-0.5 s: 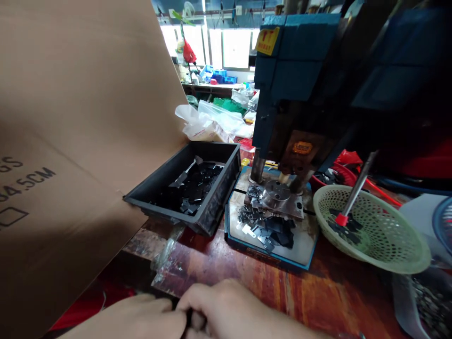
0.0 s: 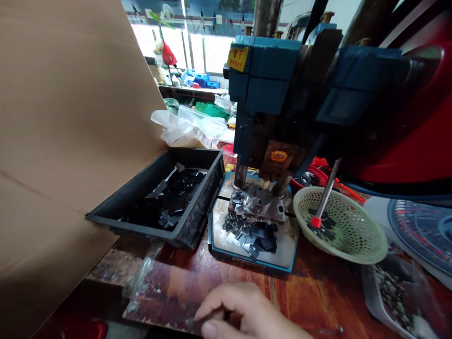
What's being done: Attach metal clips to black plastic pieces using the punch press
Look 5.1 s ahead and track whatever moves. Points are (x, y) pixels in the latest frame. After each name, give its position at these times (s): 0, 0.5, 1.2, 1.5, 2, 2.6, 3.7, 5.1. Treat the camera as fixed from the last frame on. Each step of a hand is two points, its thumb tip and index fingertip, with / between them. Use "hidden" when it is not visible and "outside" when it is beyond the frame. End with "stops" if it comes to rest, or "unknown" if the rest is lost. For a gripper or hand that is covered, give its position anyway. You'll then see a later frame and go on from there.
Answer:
right hand: (203, 335)/(192, 324) (264, 262)/(259, 265) (258, 219)/(258, 223) (259, 219)/(259, 221) (269, 205)/(267, 205) (265, 199)/(261, 197) (266, 236)/(266, 228) (269, 238)/(262, 237)

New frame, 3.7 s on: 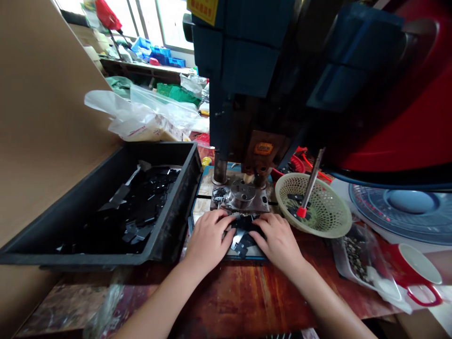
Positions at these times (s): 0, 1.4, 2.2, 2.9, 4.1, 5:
flat black plastic piece: (242, 223) (247, 230) (245, 190) (244, 188) stops
left hand: (232, 228)/(236, 218) (239, 233)/(240, 220) (239, 190)/(240, 186) (234, 188)/(236, 182) (209, 253)/(215, 243) (213, 244)/(220, 237)
right hand: (253, 232)/(253, 224) (258, 238)/(251, 239) (250, 193)/(249, 190) (256, 190)/(254, 187) (241, 201)/(243, 189) (274, 258)/(267, 246)

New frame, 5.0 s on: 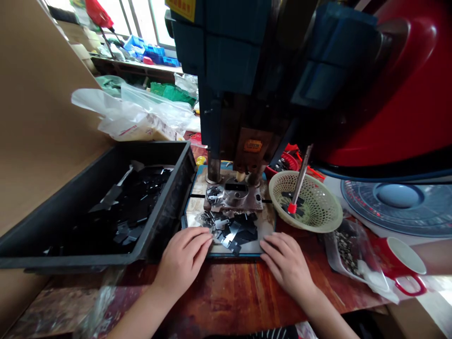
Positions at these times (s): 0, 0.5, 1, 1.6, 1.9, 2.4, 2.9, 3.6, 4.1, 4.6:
small metal clip: hidden (223, 210) (229, 184) hidden hidden hidden hidden hidden hidden hidden
left hand: (206, 242)/(213, 235) (217, 215)/(221, 212) (225, 185)/(227, 183) (227, 182)/(229, 182) (227, 183)/(230, 182) (219, 185)/(220, 181) (209, 221)/(211, 216) (228, 250)/(234, 234) (226, 250)/(232, 237) (226, 250)/(231, 239)
right hand: (267, 255)/(260, 243) (245, 188)/(243, 191) (239, 192)/(235, 186) (239, 196)/(236, 186) (235, 195)/(234, 186) (298, 208)/(280, 206) (269, 196)/(261, 195) (263, 214)/(259, 214) (260, 228)/(253, 220) (256, 219)/(252, 218)

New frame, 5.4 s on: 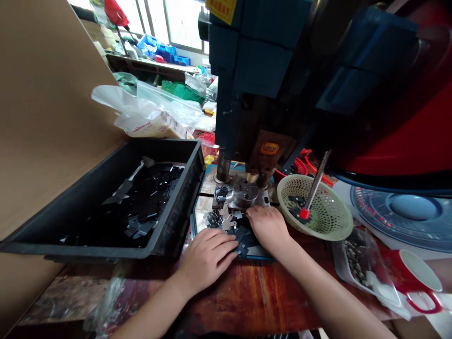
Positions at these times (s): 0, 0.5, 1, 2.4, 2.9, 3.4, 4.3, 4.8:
small metal clip: hidden hidden hidden hidden hidden hidden (217, 231) (240, 206)
left hand: (233, 253)/(239, 246) (230, 242)/(236, 237) (227, 210)/(229, 210) (239, 188)/(242, 182) (208, 254)/(214, 242) (230, 259)/(238, 245) (209, 236)/(215, 230) (240, 211)/(240, 195)
right hand: (251, 214)/(251, 218) (250, 191)/(248, 191) (257, 204)/(250, 195) (264, 197)/(260, 196) (274, 248)/(269, 233) (276, 251)/(270, 250) (247, 194)/(245, 190) (245, 210)/(239, 205)

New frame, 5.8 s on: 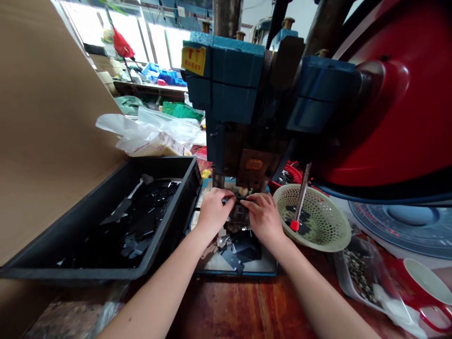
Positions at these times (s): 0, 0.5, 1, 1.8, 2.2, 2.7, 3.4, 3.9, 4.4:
left hand: (233, 198)/(235, 196) (223, 200)/(225, 194) (209, 232)/(212, 226) (220, 266)/(225, 255) (230, 274)/(241, 270) (252, 281)/(258, 280) (261, 295)/(264, 293) (260, 294)/(264, 291) (263, 287)/(267, 288)
right hand: (251, 208)/(239, 202) (287, 214)/(272, 213) (299, 222)/(278, 225) (290, 220)/(290, 217) (251, 229)/(247, 229) (247, 231)/(243, 229) (247, 249)/(244, 236) (247, 244)/(243, 237) (250, 230)/(247, 230)

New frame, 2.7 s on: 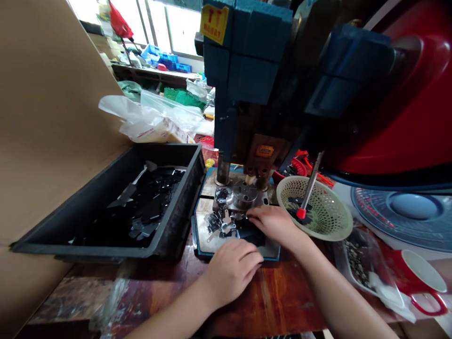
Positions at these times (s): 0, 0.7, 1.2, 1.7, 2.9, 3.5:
left hand: (256, 263)/(261, 263) (264, 276)/(266, 274) (263, 275)/(266, 273) (267, 269)/(269, 270) (231, 197)/(228, 191) (232, 197)/(231, 191)
right hand: (251, 218)/(247, 216) (250, 235)/(248, 223) (251, 230)/(247, 223) (254, 218)/(251, 218) (246, 187)/(244, 189) (254, 188)/(249, 189)

